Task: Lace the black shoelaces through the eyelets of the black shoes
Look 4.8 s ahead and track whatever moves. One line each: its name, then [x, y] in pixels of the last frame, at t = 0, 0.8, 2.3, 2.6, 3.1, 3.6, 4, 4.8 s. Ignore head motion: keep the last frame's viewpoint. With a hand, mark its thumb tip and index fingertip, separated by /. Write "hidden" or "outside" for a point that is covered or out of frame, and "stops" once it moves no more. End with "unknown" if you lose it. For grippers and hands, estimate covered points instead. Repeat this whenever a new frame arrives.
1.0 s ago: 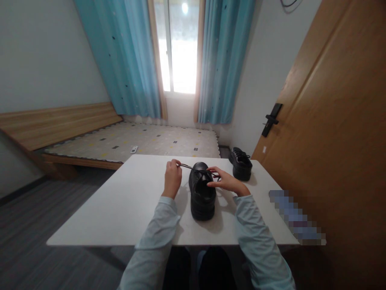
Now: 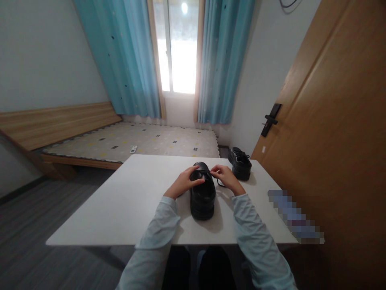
right hand: [210, 173]/[210, 173] [210, 169]/[212, 170] [212, 173]/[211, 173] [214, 169]/[217, 170] [220, 165]/[225, 167] [223, 162]/[226, 163] [223, 161]/[224, 161] [219, 170]/[222, 170]

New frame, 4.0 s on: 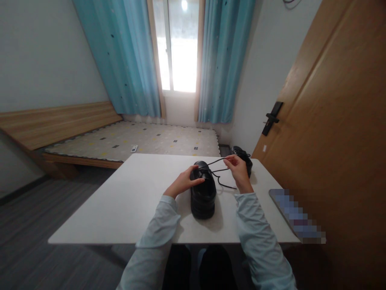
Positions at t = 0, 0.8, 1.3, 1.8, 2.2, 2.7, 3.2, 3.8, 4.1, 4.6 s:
black shoelace: [217, 170] [216, 171] [217, 170] [216, 175] [207, 172] [203, 170] stops
left hand: [203, 180]/[200, 167] [204, 180]/[200, 167] [203, 180]/[200, 168] [204, 180]/[201, 167] [196, 170]/[193, 171] [196, 171]/[195, 172] [197, 169]/[196, 170] [196, 169]/[193, 167] [195, 168]/[194, 168] [195, 172]/[195, 170]
right hand: [224, 160]/[225, 160] [219, 169]/[222, 169] [224, 166]/[227, 167] [217, 176]/[217, 170] [211, 174]/[209, 165] [207, 184]/[205, 168] stops

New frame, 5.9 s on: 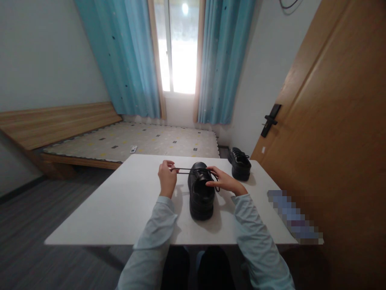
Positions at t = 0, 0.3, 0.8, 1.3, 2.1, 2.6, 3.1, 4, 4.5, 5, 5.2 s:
black shoelace: [189, 171] [190, 171] [193, 171] [192, 168] [198, 169] [201, 171] [210, 169] [213, 170] [201, 170] [196, 169] [193, 166]
left hand: [173, 167]/[174, 164] [184, 167]/[182, 167] [190, 174]/[187, 175] [184, 170]/[182, 171] [192, 173]/[192, 159] [195, 172]/[196, 169] [193, 174]/[194, 173] [192, 172]/[192, 171] [192, 170]/[191, 170] [191, 169]/[189, 169] [189, 167]/[187, 166]
right hand: [206, 185]/[205, 169] [207, 185]/[205, 169] [207, 185]/[205, 170] [207, 185]/[205, 170] [212, 172]/[209, 171] [212, 170]/[211, 170] [221, 161]/[224, 162] [236, 158]/[238, 159] [208, 170]/[209, 163] [203, 179]/[203, 169] [203, 179]/[205, 170]

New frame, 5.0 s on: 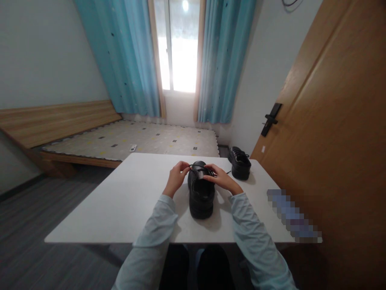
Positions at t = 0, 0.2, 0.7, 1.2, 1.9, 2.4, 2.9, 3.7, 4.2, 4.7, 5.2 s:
black shoelace: [197, 168] [193, 165] [186, 163] [176, 165] [174, 173] [187, 172] [188, 168] [170, 168] [160, 167] [162, 165] [184, 171]
left hand: [191, 168]/[189, 168] [189, 166]/[187, 165] [177, 160]/[175, 160] [160, 162]/[158, 162] [162, 159]/[160, 159] [193, 173]/[191, 173] [187, 170]/[186, 172] [159, 161]/[160, 162] [154, 160]/[153, 163] [164, 160]/[163, 159] [186, 173]/[185, 171]

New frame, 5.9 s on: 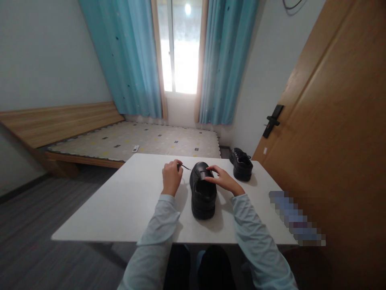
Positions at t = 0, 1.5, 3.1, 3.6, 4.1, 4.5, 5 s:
black shoelace: [180, 166] [138, 176] [110, 190] stops
left hand: [180, 167]/[181, 164] [139, 174]/[140, 174] unknown

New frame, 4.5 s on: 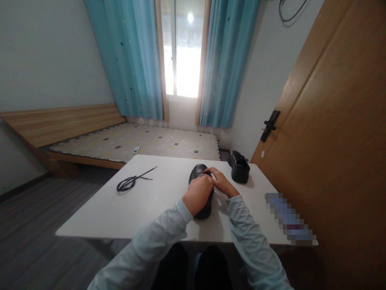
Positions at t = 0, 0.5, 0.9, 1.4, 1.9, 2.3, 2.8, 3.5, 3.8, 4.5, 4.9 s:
gray insole: hidden hidden [208, 172] [219, 178] [231, 166] [223, 183] [187, 181] [146, 180] [144, 179] [138, 184] [138, 184]
black shoe: [202, 192] [203, 193] [203, 196] [203, 199] [198, 196] [198, 196] [198, 196] [197, 199] [198, 198] [194, 196] [194, 193]
left hand: [206, 186]/[208, 183] [211, 178]/[210, 177] [206, 177]/[209, 174] [213, 184]/[217, 172] [221, 187]/[216, 193] [219, 176]/[218, 182] [185, 175]/[184, 170] [142, 177]/[139, 176] [142, 177]/[137, 173] [211, 198]/[205, 187] [207, 206]/[207, 196]
right hand: [206, 175]/[203, 174] [207, 176]/[204, 174] [207, 178]/[203, 173] [207, 186]/[204, 175] [219, 176]/[218, 168] [217, 181]/[219, 178] [202, 187]/[207, 157] [202, 188]/[198, 172] [202, 187]/[198, 173] [201, 182]/[198, 173] [201, 181]/[199, 172]

